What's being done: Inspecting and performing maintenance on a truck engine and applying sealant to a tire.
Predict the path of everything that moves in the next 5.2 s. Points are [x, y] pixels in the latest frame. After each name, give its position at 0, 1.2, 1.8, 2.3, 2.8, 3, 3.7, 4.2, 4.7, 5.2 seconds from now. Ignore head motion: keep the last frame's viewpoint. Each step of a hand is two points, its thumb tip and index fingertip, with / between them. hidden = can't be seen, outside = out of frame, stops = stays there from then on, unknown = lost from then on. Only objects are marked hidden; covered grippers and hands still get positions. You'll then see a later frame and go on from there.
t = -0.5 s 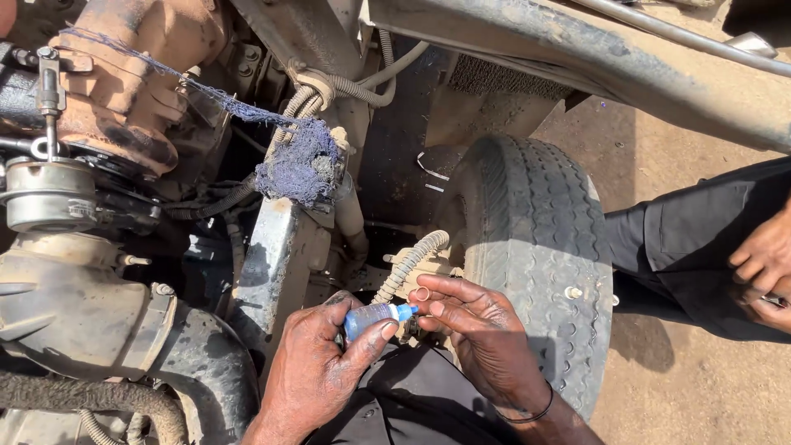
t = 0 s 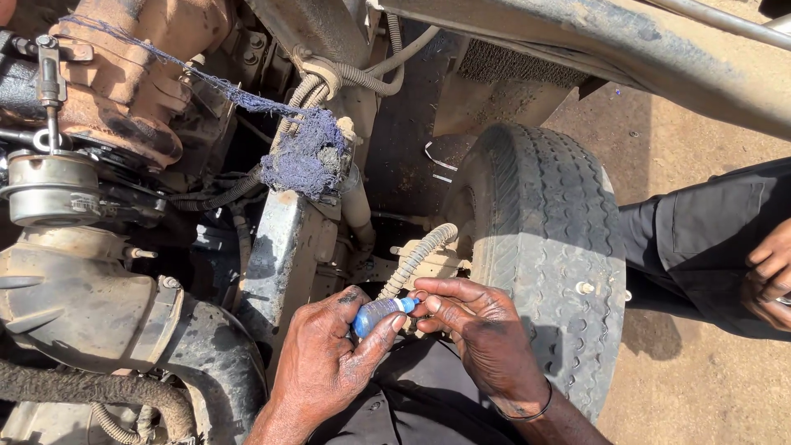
small blue sealant bottle: [382, 314] [377, 314] [378, 314] [376, 311] [374, 310] [373, 311] [391, 317] outside outside outside
small metal washer: [419, 303] [413, 307] [414, 305] [413, 302] [413, 300] [410, 301] [420, 287] hidden hidden hidden
left hand: [399, 320]/[366, 332] [395, 319]/[370, 330] [394, 320]/[370, 327] [392, 319]/[369, 324] [389, 317]/[367, 325] [388, 316]/[370, 320] [400, 331]/[386, 323] outside outside outside
right hand: [435, 302]/[418, 286] [424, 304]/[416, 297] [422, 306]/[414, 291] [426, 308]/[412, 290] [422, 306]/[409, 289] [414, 309]/[401, 289] [433, 289]/[421, 278] [486, 276]/[478, 260] [510, 264]/[486, 268] [486, 274]/[484, 269]

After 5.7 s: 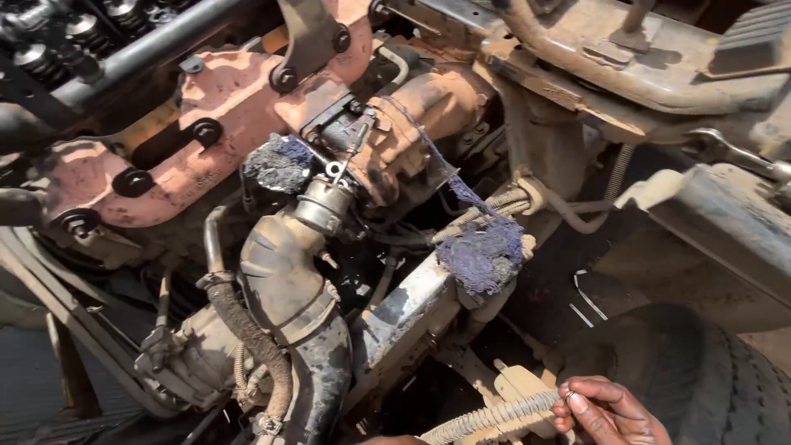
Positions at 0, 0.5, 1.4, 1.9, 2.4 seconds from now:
small metal washer: [565, 392] [377, 199] hidden hidden hidden
right hand: [580, 402]/[573, 387] [381, 205]/[382, 190] [339, 198]/[330, 179] [335, 194]/[331, 182] [380, 177]/[376, 169]

